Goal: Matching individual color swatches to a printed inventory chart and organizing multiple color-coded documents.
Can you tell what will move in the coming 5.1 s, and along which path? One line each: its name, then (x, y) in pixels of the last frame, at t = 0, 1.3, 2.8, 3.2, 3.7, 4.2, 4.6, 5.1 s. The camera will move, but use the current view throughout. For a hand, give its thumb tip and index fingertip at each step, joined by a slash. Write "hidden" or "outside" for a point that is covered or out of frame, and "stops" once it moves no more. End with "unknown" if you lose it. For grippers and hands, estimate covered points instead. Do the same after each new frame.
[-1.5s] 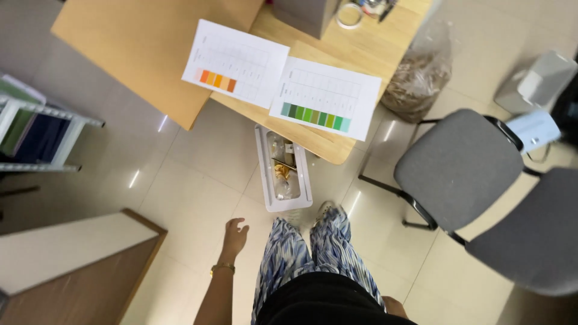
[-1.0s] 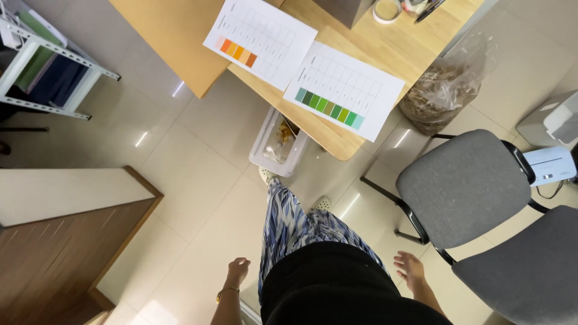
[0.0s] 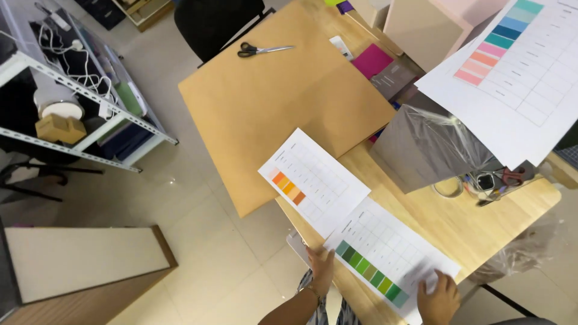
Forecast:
green swatch chart sheet: (391, 257) (325, 280) (333, 289) (342, 282) (330, 237) (333, 239) (328, 233) (322, 226)
orange swatch chart sheet: (313, 181) (313, 181) (414, 188) (394, 236) (379, 242) (388, 238) (398, 232) (340, 198)
teal and pink swatch chart sheet: (515, 77) (515, 77) (515, 77) (515, 77) (515, 77) (528, 55) (545, 77) (490, 161)
left hand: (334, 246)/(305, 245) (303, 300)/(302, 298) (292, 294)/(292, 289) (324, 264)/(322, 260) (350, 251)/(331, 248) (361, 255)/(349, 249) (380, 260)/(371, 251) (364, 260)/(338, 263)
right hand: (422, 278)/(436, 266) (435, 280)/(449, 259) (467, 220)/(460, 206) (455, 267)/(451, 250) (431, 238)/(431, 222) (564, 84)/(542, 83) outside (537, 214)/(499, 188)

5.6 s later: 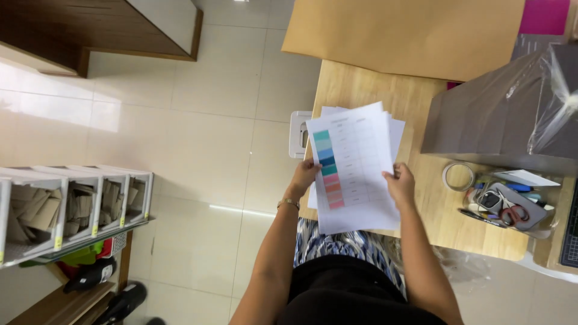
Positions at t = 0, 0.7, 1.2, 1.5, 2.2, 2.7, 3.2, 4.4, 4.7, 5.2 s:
teal and pink swatch chart sheet: (352, 170) (392, 198) (391, 191) (401, 190) (412, 183) (389, 153) (267, 169) (286, 178) (298, 184) (305, 172)
blue swatch chart sheet: hidden (338, 175) (338, 161) (335, 162) (334, 140) (299, 143) (231, 120) hidden hidden hidden
magenta and brown swatch chart sheet: hidden hidden (354, 177) (353, 177) (347, 171) (360, 172) (375, 172) (359, 185) (381, 166) (356, 182)
left hand: (326, 165)/(326, 162) (332, 170)/(326, 163) (333, 167)/(323, 150) (326, 163)/(322, 156) (308, 152)/(309, 143) (284, 146)/(298, 137) (255, 179)/(247, 163) (282, 170)/(285, 156) (282, 180)/(285, 167) (300, 179)/(297, 166)
right hand: (382, 174)/(389, 167) (417, 207)/(419, 204) (420, 207)/(426, 205) (431, 205)/(437, 202) (438, 203)/(442, 194) (407, 178)/(411, 169) (362, 181)/(371, 172) (388, 175)/(387, 161) (412, 168)/(415, 154) (363, 169)/(364, 157)

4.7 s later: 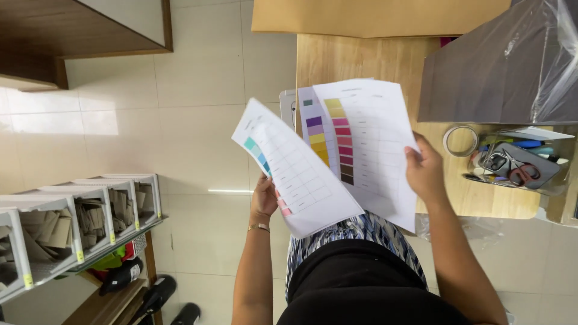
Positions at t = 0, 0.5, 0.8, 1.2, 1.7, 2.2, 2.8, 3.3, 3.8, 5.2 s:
teal and pink swatch chart sheet: (294, 172) (299, 158) (333, 161) (332, 160) (337, 164) (378, 192) (403, 201) (412, 207) (420, 222) (429, 219)
magenta and brown swatch chart sheet: (370, 149) (349, 166) hidden hidden hidden hidden hidden hidden hidden hidden
purple and yellow swatch chart sheet: (315, 137) (315, 137) (315, 137) (315, 137) (315, 137) (315, 137) (343, 152) (374, 188) (381, 202) (389, 206)
left hand: (272, 175)/(273, 161) (292, 170)/(287, 156) (303, 166)/(294, 156) (308, 168)/(292, 157) (307, 179)/(303, 169) (306, 166)/(319, 160) (314, 139)/(308, 128) (348, 200)/(354, 195) (315, 136)/(301, 111) (322, 134)/(326, 129)
right hand: (404, 148)/(405, 131) (355, 152)/(355, 137) (373, 145)/(377, 139) (359, 150)/(376, 134) (352, 156)/(361, 147) (400, 174)/(394, 172) (438, 194)/(431, 188) (429, 191)/(411, 182) (438, 195)/(424, 187) (438, 197)/(434, 192)

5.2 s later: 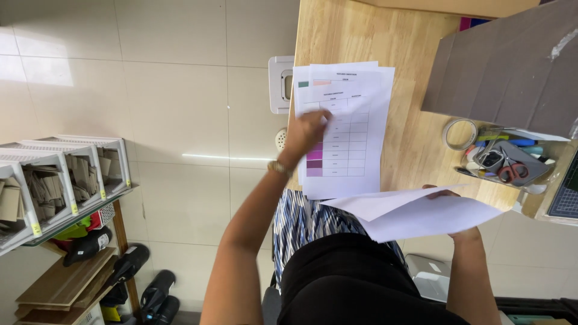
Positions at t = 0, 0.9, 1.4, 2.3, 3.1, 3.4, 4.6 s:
green swatch chart sheet: (302, 79) (302, 79) (302, 79) (302, 79) (302, 79) (302, 79) (266, 102)
teal and pink swatch chart sheet: (424, 218) (375, 190) (402, 158) (404, 157) (353, 115) hidden hidden
purple and yellow swatch chart sheet: (384, 201) (324, 182) (351, 158) (352, 153) (337, 163) (333, 166) hidden
black and grey swatch chart sheet: hidden (346, 135) (335, 135) (319, 168) (383, 159) (376, 162) (384, 185)
left hand: (324, 122)/(330, 117) (319, 117)/(306, 91) (316, 118)/(306, 84) (294, 187)/(300, 181) (358, 127)/(356, 117) (314, 108)/(299, 97) (203, 129)/(189, 126)
right hand: (436, 198)/(432, 191) (408, 189)/(407, 180) (429, 166)/(429, 165) (431, 165)/(435, 157) (432, 148)/(414, 141) (405, 158)/(410, 148) (411, 168)/(410, 155)

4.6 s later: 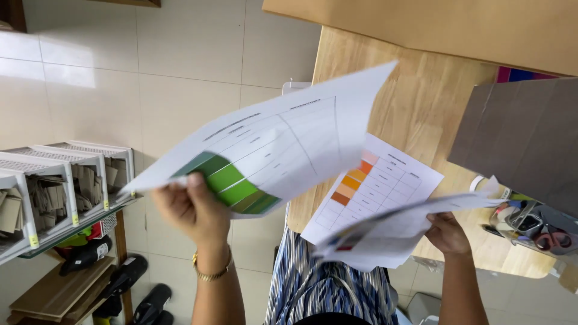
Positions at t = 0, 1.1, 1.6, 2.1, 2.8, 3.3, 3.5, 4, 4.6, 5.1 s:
orange swatch chart sheet: (372, 185) (372, 185) (372, 185) (372, 185) (321, 157) hidden hidden hidden hidden hidden
black and grey swatch chart sheet: (397, 227) (389, 213) (394, 211) (399, 209) (361, 199) (347, 198) (357, 198) (402, 188) (389, 208) (413, 204)
left hand: (198, 177)/(183, 172) (374, 198)/(367, 169) (366, 199)/(360, 170) (350, 192)/(344, 160) (322, 177)/(298, 153) (306, 198)/(303, 181) (325, 218)/(329, 201) (314, 228)/(316, 202) (332, 215)/(338, 207) (345, 222)/(347, 201)
right hand: (429, 214)/(430, 199) (409, 236)/(431, 237) unknown

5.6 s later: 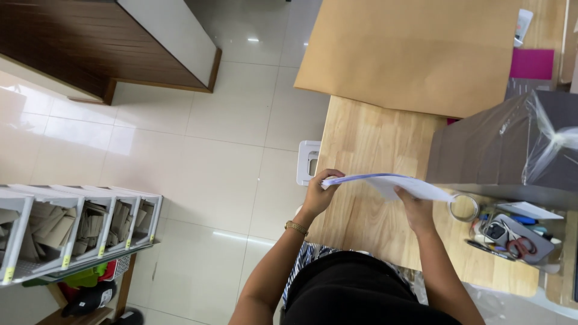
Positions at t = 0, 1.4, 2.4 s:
black and grey swatch chart sheet: (388, 185) (378, 181) (361, 196)
left hand: (340, 181)/(342, 173) (330, 177)/(332, 170) (320, 195)/(311, 178)
right hand: (392, 186)/(398, 179) (388, 189)/(392, 179) (401, 215)/(409, 203)

